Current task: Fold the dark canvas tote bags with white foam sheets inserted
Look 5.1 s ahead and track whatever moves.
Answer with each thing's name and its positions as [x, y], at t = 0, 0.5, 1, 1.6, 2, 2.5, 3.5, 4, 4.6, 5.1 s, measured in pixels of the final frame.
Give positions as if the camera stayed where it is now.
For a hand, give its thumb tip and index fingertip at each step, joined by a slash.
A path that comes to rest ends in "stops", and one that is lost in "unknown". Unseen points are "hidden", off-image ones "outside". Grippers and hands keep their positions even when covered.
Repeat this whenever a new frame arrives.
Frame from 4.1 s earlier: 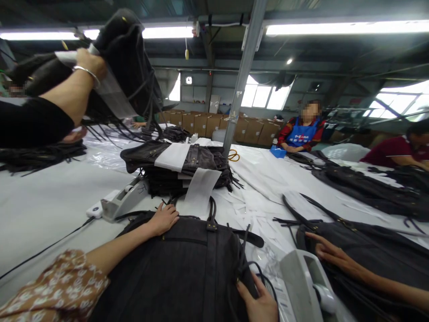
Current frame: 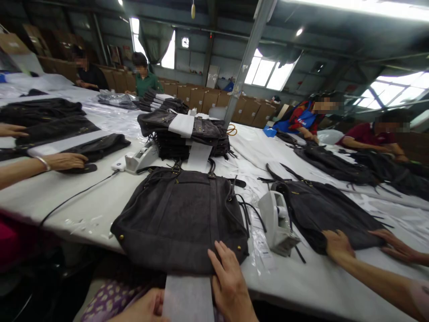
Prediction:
dark canvas tote bag: [182, 219] [186, 219] [186, 218] [189, 211] [186, 215] [187, 213] [180, 211] [177, 206] [185, 203] [189, 200]

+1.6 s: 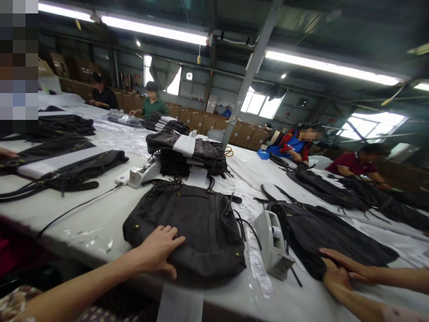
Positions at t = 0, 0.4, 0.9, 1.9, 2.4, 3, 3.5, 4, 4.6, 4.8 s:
dark canvas tote bag: [186, 228] [183, 232] [183, 230] [176, 228] [174, 222] [181, 220] [186, 217] [181, 218] [179, 223] [179, 224]
left hand: [173, 283]/[184, 243] [171, 287]/[178, 252] [170, 288]/[178, 251] [228, 216]/[231, 211] [224, 208]/[227, 202] [228, 204]/[225, 195] [237, 210]/[234, 201] [231, 210]/[230, 207] [232, 222]/[228, 213] [233, 222]/[229, 212]
right hand: [344, 263]/[328, 255] [271, 296]/[261, 276] [213, 288]/[212, 251] [244, 236]/[237, 232] [221, 222]/[219, 211] [243, 217]/[237, 218] [236, 212]/[232, 210] unknown

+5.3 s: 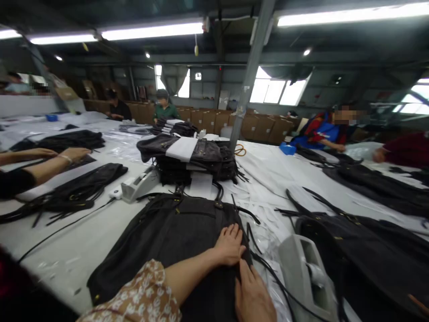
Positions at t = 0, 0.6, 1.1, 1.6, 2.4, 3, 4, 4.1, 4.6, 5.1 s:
dark canvas tote bag: [178, 255] [177, 253] [191, 243] [188, 239] [184, 233] [178, 231] [176, 231] [180, 230] [176, 225] [170, 231]
left hand: [243, 244]/[242, 230] [146, 201]/[146, 206] [154, 204]/[155, 217] [153, 206]/[153, 210] [168, 203]/[168, 204] [126, 221]/[130, 232] [99, 262]/[92, 272] [94, 238]/[96, 244] [134, 232]/[142, 231] [120, 229]/[130, 236]
right hand: [240, 278]/[234, 259] [233, 274]/[230, 260] [159, 199]/[158, 208] [160, 198]/[160, 206] [150, 207]/[152, 207] [162, 198]/[167, 205] [170, 207]/[170, 217] [169, 208]/[168, 217] [169, 201]/[165, 204] [135, 221]/[143, 216]

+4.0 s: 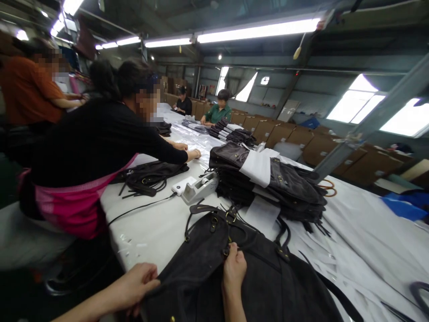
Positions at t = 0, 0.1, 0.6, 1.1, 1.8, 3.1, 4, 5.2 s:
dark canvas tote bag: [241, 282] [242, 279] [243, 275] [235, 280] [232, 313] outside [238, 311] [243, 296]
left hand: [160, 273]/[152, 279] [164, 246]/[163, 252] [192, 251]/[198, 252] [186, 248]/[189, 256] [166, 285]/[159, 303] [186, 253]/[188, 248] outside/[203, 300] outside/[205, 279]
right hand: [233, 240]/[228, 250] [232, 240]/[226, 249] [239, 238]/[229, 235] [194, 237]/[199, 231] [191, 240]/[199, 229] outside outside outside

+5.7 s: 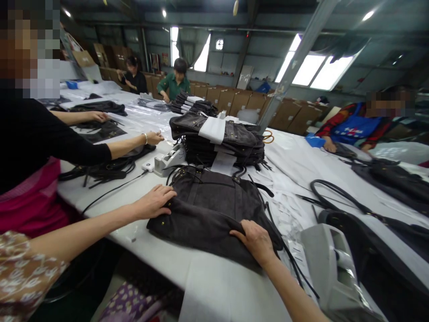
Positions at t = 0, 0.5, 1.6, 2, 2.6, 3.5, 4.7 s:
left hand: [172, 210]/[178, 198] [195, 244]/[211, 228] [226, 231]/[220, 228] [195, 240]/[200, 218] [180, 215]/[176, 218] [174, 226]/[189, 226] [163, 239]/[175, 225]
right hand: [232, 230]/[242, 230] [232, 230]/[242, 232] [239, 249]/[240, 245] [250, 251]/[255, 225] [245, 235]/[246, 236] [264, 246]/[257, 240] [262, 267]/[256, 254]

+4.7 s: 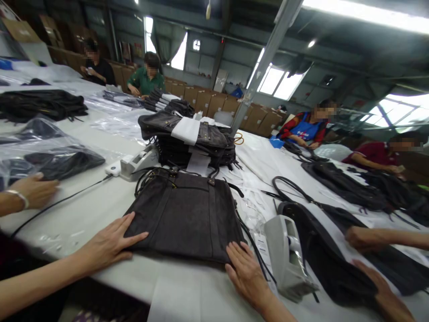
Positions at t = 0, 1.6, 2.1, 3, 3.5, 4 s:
dark canvas tote bag: [184, 217] [188, 205] [188, 195] [183, 212] [181, 211] [179, 210]
left hand: [130, 248]/[144, 230] [222, 238]/[229, 224] unknown
right hand: [229, 259]/[225, 248] [211, 236]/[206, 224] [350, 250]/[353, 235] [244, 231]/[241, 220] [210, 171]/[211, 167] [198, 168]/[200, 171]

